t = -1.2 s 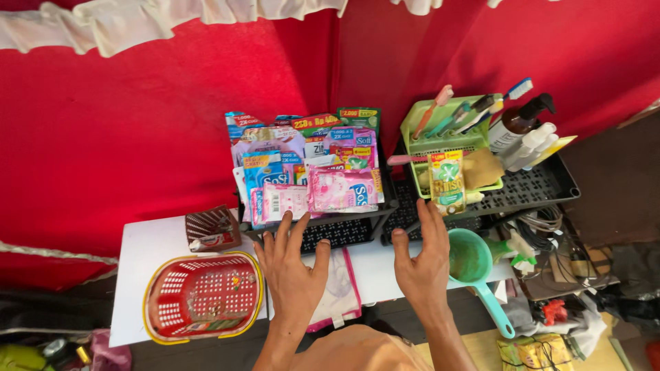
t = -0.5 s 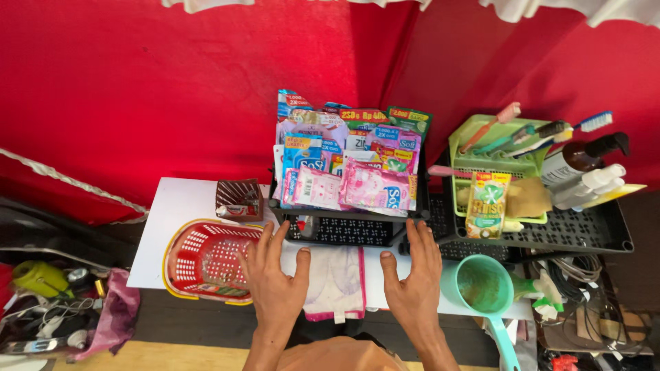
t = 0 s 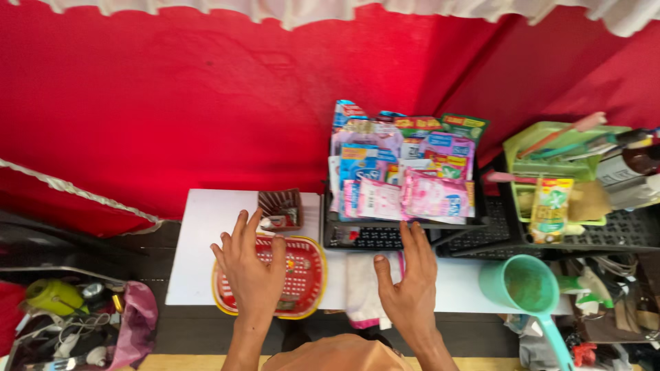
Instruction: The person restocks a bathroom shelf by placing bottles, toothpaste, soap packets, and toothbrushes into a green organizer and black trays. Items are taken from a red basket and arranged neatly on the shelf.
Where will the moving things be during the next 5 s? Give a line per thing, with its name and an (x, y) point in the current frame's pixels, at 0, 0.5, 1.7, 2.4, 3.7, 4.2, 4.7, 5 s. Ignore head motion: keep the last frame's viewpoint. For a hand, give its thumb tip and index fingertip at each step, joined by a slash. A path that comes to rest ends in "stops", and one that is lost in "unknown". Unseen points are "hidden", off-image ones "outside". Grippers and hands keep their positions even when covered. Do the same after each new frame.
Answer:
red and white Pepsodent toothpaste tube: (274, 222) (274, 222) hidden (272, 208) (526, 235) (561, 191) (547, 170) (547, 171)
left hand: (280, 237)/(258, 212) (236, 214)/(224, 192) (246, 221)/(258, 205) (269, 224)/(270, 187) (508, 247)/(502, 215) (529, 194)/(517, 182) (525, 174)/(514, 160) (528, 175)/(514, 162)
right hand: (379, 257)/(406, 224) (274, 243)/(281, 218) (267, 222)/(266, 215) (275, 212)/(276, 201) (557, 261)/(571, 226) (601, 232)/(642, 190) (618, 223)/(641, 197) (618, 222)/(638, 197)

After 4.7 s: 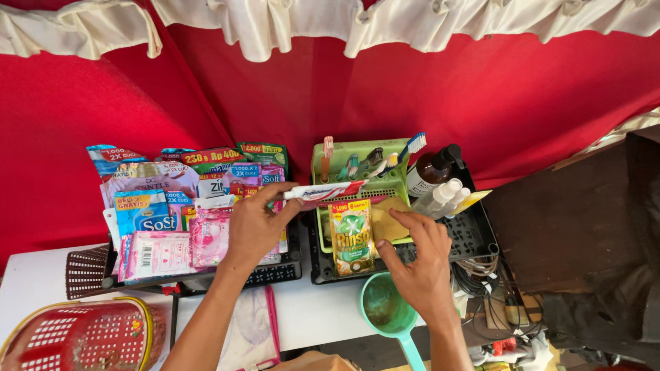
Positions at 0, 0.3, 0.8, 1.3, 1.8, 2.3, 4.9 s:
left hand: (299, 201)/(293, 186) (310, 199)/(303, 184) (308, 196)/(301, 183) (333, 241)/(320, 223) (340, 235)/(328, 230) (312, 251)/(300, 235) unknown
right hand: (381, 243)/(393, 213) (380, 241)/(391, 214) (375, 240)/(382, 217) (365, 261)/(360, 246) (365, 267)/(359, 249) (355, 276)/(352, 253) (247, 259)/(262, 222)

